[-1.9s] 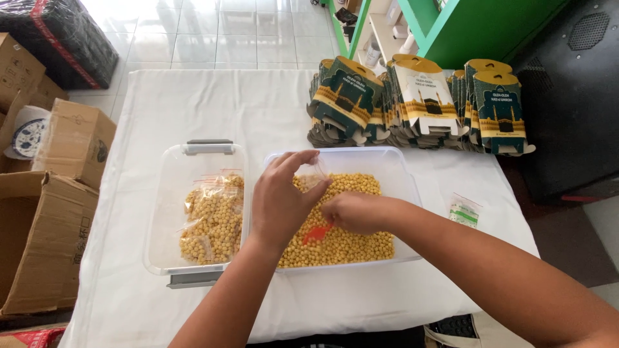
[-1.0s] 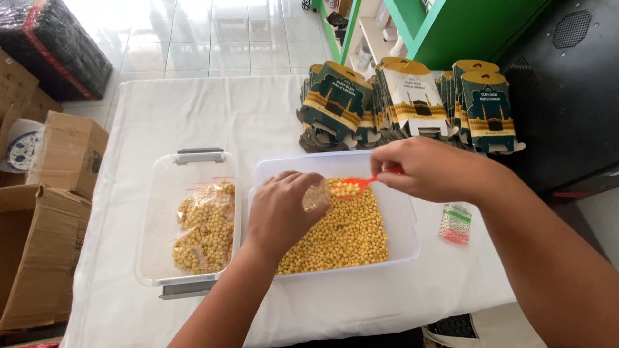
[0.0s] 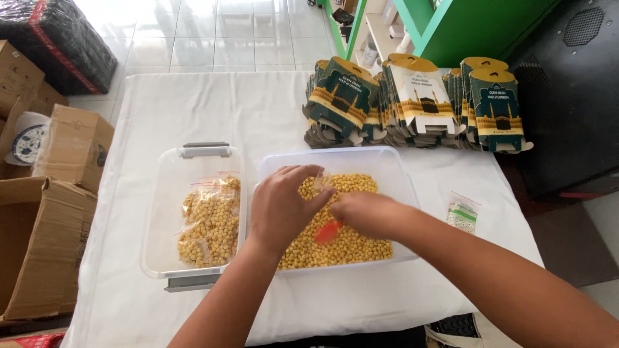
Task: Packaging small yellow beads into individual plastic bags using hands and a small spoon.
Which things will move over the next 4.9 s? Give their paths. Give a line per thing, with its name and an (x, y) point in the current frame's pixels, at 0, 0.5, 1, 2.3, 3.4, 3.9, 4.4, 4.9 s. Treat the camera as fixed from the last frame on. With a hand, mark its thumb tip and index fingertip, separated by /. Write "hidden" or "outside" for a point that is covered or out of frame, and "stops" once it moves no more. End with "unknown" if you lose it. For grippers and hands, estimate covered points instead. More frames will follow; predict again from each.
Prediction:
red plastic spoon: (330, 230) (341, 232) (363, 182) (336, 251) (355, 185) (354, 173) (333, 246) (336, 244)
small clear zip bag: (318, 186) (315, 190) (324, 198) (319, 180) (324, 197) (329, 189) (325, 176) (323, 181)
left hand: (327, 192)/(320, 171) (328, 195)/(322, 175) (329, 205)/(331, 188) (328, 188)/(318, 165) (332, 205)/(332, 183) (329, 193)/(327, 183) (312, 168)/(318, 165) (319, 171)/(318, 170)
right hand: (347, 215)/(344, 226) (358, 220)/(354, 226) (384, 169)/(384, 177) (352, 236)/(351, 240) (375, 172)/(382, 180) (379, 160)/(390, 176) (347, 232)/(349, 224) (327, 170)/(328, 174)

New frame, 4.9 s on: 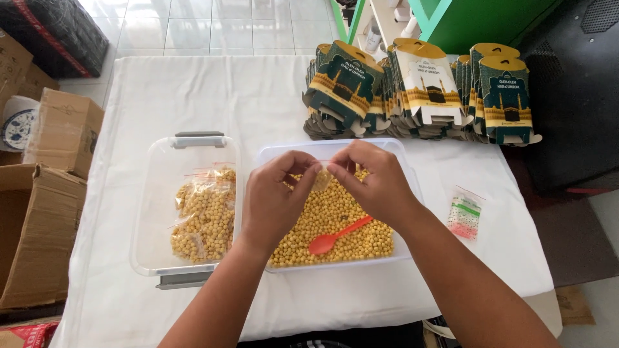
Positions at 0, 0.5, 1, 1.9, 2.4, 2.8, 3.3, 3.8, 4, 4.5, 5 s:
small clear zip bag: (322, 177) (326, 178) (325, 177) (325, 180) (184, 213) hidden hidden hidden hidden hidden hidden
left hand: (318, 167)/(317, 165) (323, 173)/(324, 173) (318, 168)/(320, 170) (326, 180)/(320, 176) (190, 207)/(186, 205) (189, 207)/(175, 193) (191, 205)/(179, 199) stops
right hand: (327, 165)/(328, 170) (332, 171)/(331, 168) (334, 165)/(336, 169) (330, 173)/(333, 173) (342, 214)/(344, 217) (348, 213)/(345, 214) (348, 212)/(342, 213) (349, 212)/(342, 214) (340, 214)/(333, 212) (340, 218)/(335, 215) (343, 208)/(341, 219)

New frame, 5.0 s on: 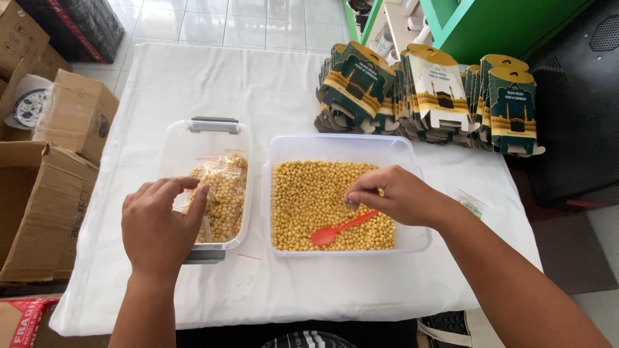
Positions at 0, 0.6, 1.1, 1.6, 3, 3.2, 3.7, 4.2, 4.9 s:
red plastic spoon: (337, 230) (337, 230) (337, 230) (337, 230) (337, 230) (337, 230) (328, 233) (320, 221) (324, 221)
small clear zip bag: (244, 276) (244, 276) hidden hidden hidden hidden hidden (249, 270) (267, 282)
small dark bead: (348, 202) (359, 203) (429, 171) (431, 230) (527, 246) stops
left hand: (206, 185)/(194, 180) (218, 186)/(208, 181) (335, 190)/(333, 178) (337, 197)/(334, 185) (339, 192)/(332, 188) (329, 182)/(325, 188) (326, 188)/(324, 178) (268, 247)/(264, 255) (262, 281)/(266, 276)
right hand: (350, 197)/(348, 209) (361, 203)/(360, 209) (429, 173)/(427, 166) (431, 237)/(430, 235) (618, 197)/(592, 214) (514, 156)/(510, 179) (345, 214)/(345, 215) (350, 216)/(349, 216) (346, 207)/(353, 213)

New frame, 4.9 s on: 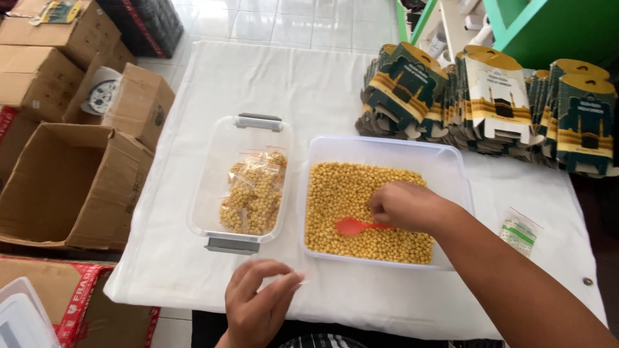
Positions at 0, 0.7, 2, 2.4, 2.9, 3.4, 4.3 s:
small clear zip bag: (298, 279) (373, 168) (378, 165) (380, 168) (385, 170) (382, 169) (381, 173)
left hand: (296, 280)/(301, 275) (369, 156)/(376, 159) (377, 157)/(376, 171) (380, 167)/(369, 179) (382, 182)/(398, 145) (386, 179)/(391, 150) (384, 181)/(391, 160)
right hand: (385, 215)/(392, 222) (378, 158)/(382, 161) (380, 159)/(377, 160) (377, 164)/(386, 173) (386, 166)/(396, 172) (386, 163)/(397, 160) (378, 161)/(399, 168)

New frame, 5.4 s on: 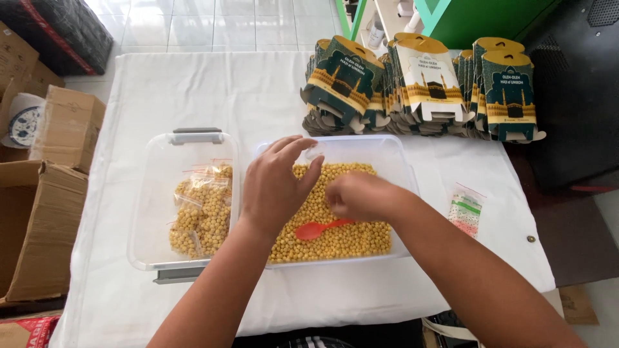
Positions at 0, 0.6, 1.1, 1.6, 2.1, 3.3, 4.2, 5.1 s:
red plastic spoon: (322, 227) (307, 200) (319, 212) (318, 226) (363, 164) (337, 239) (351, 170) (322, 243)
small clear zip bag: (311, 158) (307, 151) (306, 157) (306, 160) (319, 173) (317, 173) (321, 182) (317, 175)
left hand: (320, 160)/(315, 143) (315, 151)/(310, 137) (319, 158)/(314, 141) (320, 165)/(313, 151) (335, 179)/(326, 160) (330, 178)/(322, 160) (335, 188)/(328, 168) (330, 183)/(321, 161)
right hand: (337, 209)/(334, 211) (325, 201)/(321, 201) (342, 206)/(333, 213) (336, 212)/(330, 218) (386, 146)/(381, 153) (352, 229)/(353, 231) (365, 162)/(379, 171) (344, 231)/(342, 237)

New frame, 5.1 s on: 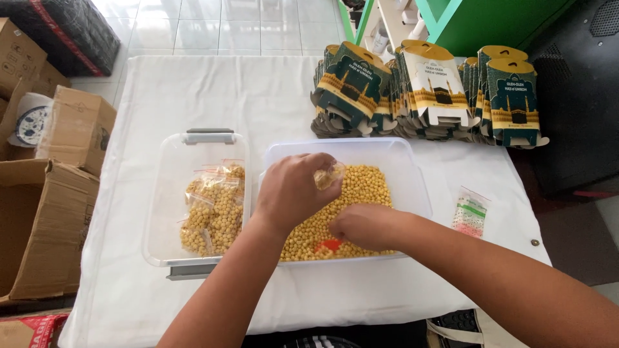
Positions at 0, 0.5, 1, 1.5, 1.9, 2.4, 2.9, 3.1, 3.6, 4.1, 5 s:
red plastic spoon: (331, 244) (346, 225) (367, 168) (367, 151) (334, 223) (340, 225) stops
small clear zip bag: (328, 176) (329, 177) (330, 179) (326, 172) (328, 166) (334, 167) (340, 170) (339, 170) (340, 171) (337, 171) (219, 185)
left hand: (340, 184)/(331, 163) (342, 186)/(332, 165) (345, 186)/(336, 164) (337, 177)/(333, 159) (342, 171)/(325, 164) (335, 156)/(330, 159) (335, 158)/(336, 157) (332, 157)/(333, 156) (340, 164)/(337, 165) (326, 154)/(325, 159) (226, 180)/(190, 132)
right hand: (352, 233)/(350, 238) (368, 216)/(359, 217) (388, 157)/(391, 167) (409, 155)/(404, 170) (350, 212)/(351, 216) (336, 172)/(342, 171) (345, 159)/(349, 159) (348, 158)/(350, 162) (340, 164)/(344, 166) (350, 155)/(352, 163) (333, 169)/(340, 165)

